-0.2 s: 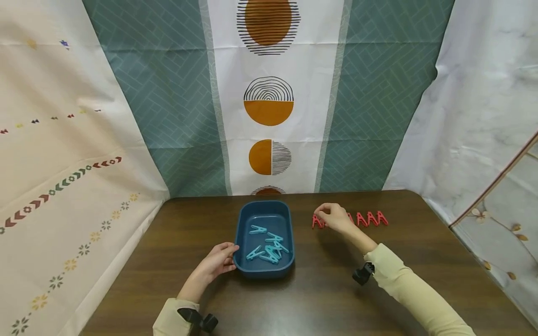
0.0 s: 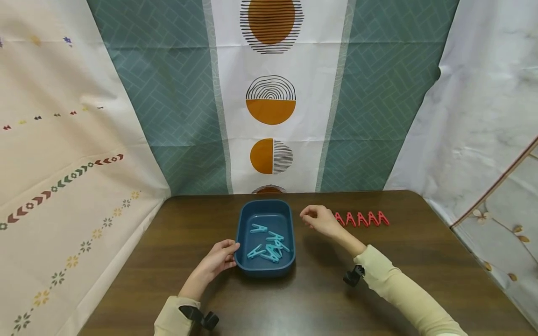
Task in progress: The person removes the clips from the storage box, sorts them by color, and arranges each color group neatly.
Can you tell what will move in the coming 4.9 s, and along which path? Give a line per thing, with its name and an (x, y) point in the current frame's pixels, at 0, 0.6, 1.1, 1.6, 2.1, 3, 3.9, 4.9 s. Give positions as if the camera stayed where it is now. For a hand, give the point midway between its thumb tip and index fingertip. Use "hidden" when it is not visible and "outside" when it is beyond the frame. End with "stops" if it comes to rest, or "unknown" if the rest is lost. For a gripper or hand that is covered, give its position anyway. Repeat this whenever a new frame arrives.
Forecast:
teal clothespin: (272, 250) (272, 250) (269, 249) (268, 247) (263, 242) (263, 239) (299, 220) (317, 235)
right hand: (300, 218) (273, 244) (268, 252) (269, 246) (262, 242) (267, 245) (298, 227) (316, 238)

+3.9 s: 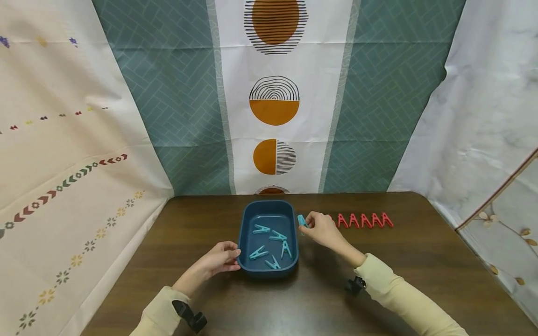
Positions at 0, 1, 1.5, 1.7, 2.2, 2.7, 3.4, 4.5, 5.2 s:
teal clothespin: (302, 221) (320, 236) stops
teal clothespin: (286, 248) (286, 248) (286, 248) (286, 248) (286, 248) (286, 248) hidden (288, 217) (329, 222)
right hand: (301, 228) (319, 239) (315, 229) (309, 228) (297, 229) (277, 238) (279, 249) (286, 221) (328, 228)

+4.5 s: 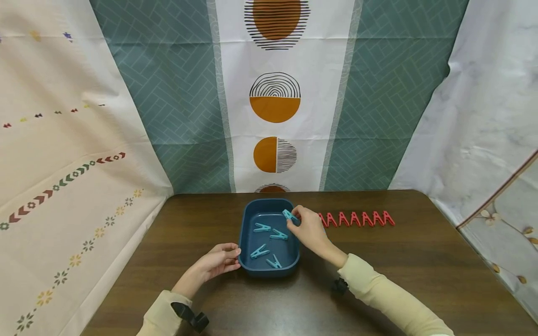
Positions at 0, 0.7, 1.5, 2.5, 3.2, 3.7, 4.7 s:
teal clothespin: (290, 217) (331, 221) (334, 235) stops
teal clothespin: (274, 262) (274, 262) (274, 262) (274, 262) (275, 260) (274, 242) (324, 228)
right hand: (287, 220) (329, 226) (333, 234) (274, 245) (270, 261) (273, 245) (323, 230)

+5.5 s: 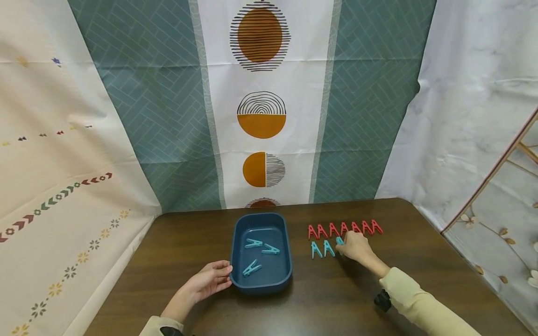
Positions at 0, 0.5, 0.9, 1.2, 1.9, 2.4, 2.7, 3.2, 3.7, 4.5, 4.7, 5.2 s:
teal clothespin: (251, 268) (251, 268) (251, 268) (251, 268) (251, 268) (252, 268) (254, 261) (267, 237) (300, 229) (345, 234) (350, 238) (354, 244)
right hand: (340, 249) (336, 243) (308, 238) (287, 239) (259, 261) (254, 268) (256, 261) (270, 240) (302, 233) (346, 239) (351, 243) (353, 251)

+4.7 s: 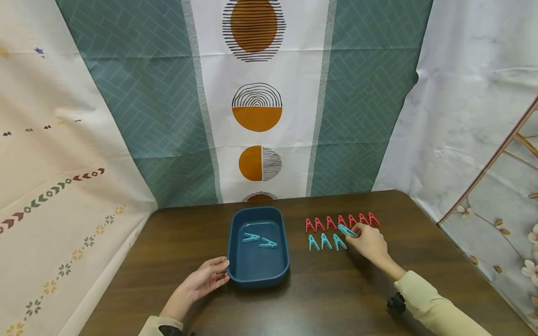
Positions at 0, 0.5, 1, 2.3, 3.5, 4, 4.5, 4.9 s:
teal clothespin: (347, 231) (351, 238) stops
right hand: (348, 236) (350, 244) (352, 240) (343, 233) (300, 231) (278, 239) (261, 245) (256, 243)

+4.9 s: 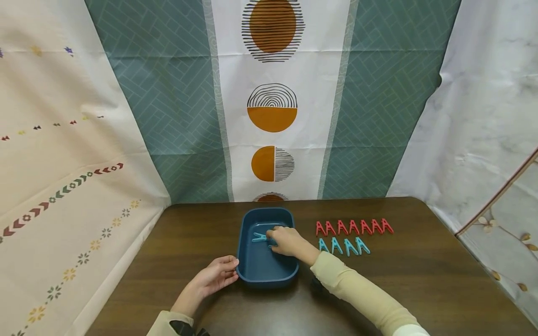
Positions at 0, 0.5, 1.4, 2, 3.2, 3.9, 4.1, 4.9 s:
teal clothespin: (273, 245) (274, 250) (271, 243) (280, 240) (309, 234) (331, 236) (336, 235) (355, 233)
right hand: (266, 244) (268, 249) (270, 245) (279, 241) (307, 236) (329, 239) (333, 239) (354, 237)

